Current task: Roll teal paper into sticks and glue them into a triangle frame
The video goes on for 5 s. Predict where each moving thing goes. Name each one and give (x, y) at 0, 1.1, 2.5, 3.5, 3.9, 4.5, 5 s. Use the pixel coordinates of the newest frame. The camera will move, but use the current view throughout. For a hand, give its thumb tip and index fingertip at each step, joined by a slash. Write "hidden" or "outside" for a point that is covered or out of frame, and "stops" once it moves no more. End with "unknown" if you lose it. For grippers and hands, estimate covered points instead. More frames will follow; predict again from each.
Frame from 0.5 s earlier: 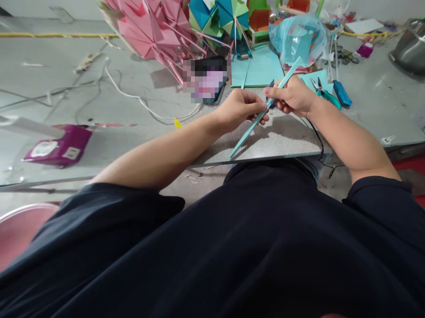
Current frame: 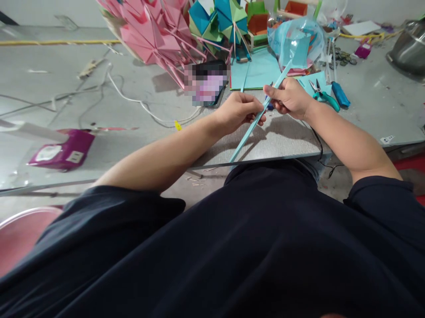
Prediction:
long teal paper strip: (263, 110) (267, 105) (252, 72) (188, 52) (186, 54) (187, 59) (185, 62)
blue hot glue gun: (272, 106) (272, 106) (272, 106) (284, 61) (274, 76) (272, 79) (273, 80)
left hand: (262, 110)/(259, 113) (265, 114)/(261, 116) (259, 96)/(253, 99) (241, 72)/(225, 74) (234, 74)/(220, 73) (237, 76)/(224, 75) (236, 78)/(223, 76)
right hand: (249, 85)/(274, 100) (254, 80)/(276, 94) (273, 97)/(285, 93) (270, 56)/(276, 82) (259, 74)/(270, 95) (256, 82)/(266, 96) (254, 86)/(278, 97)

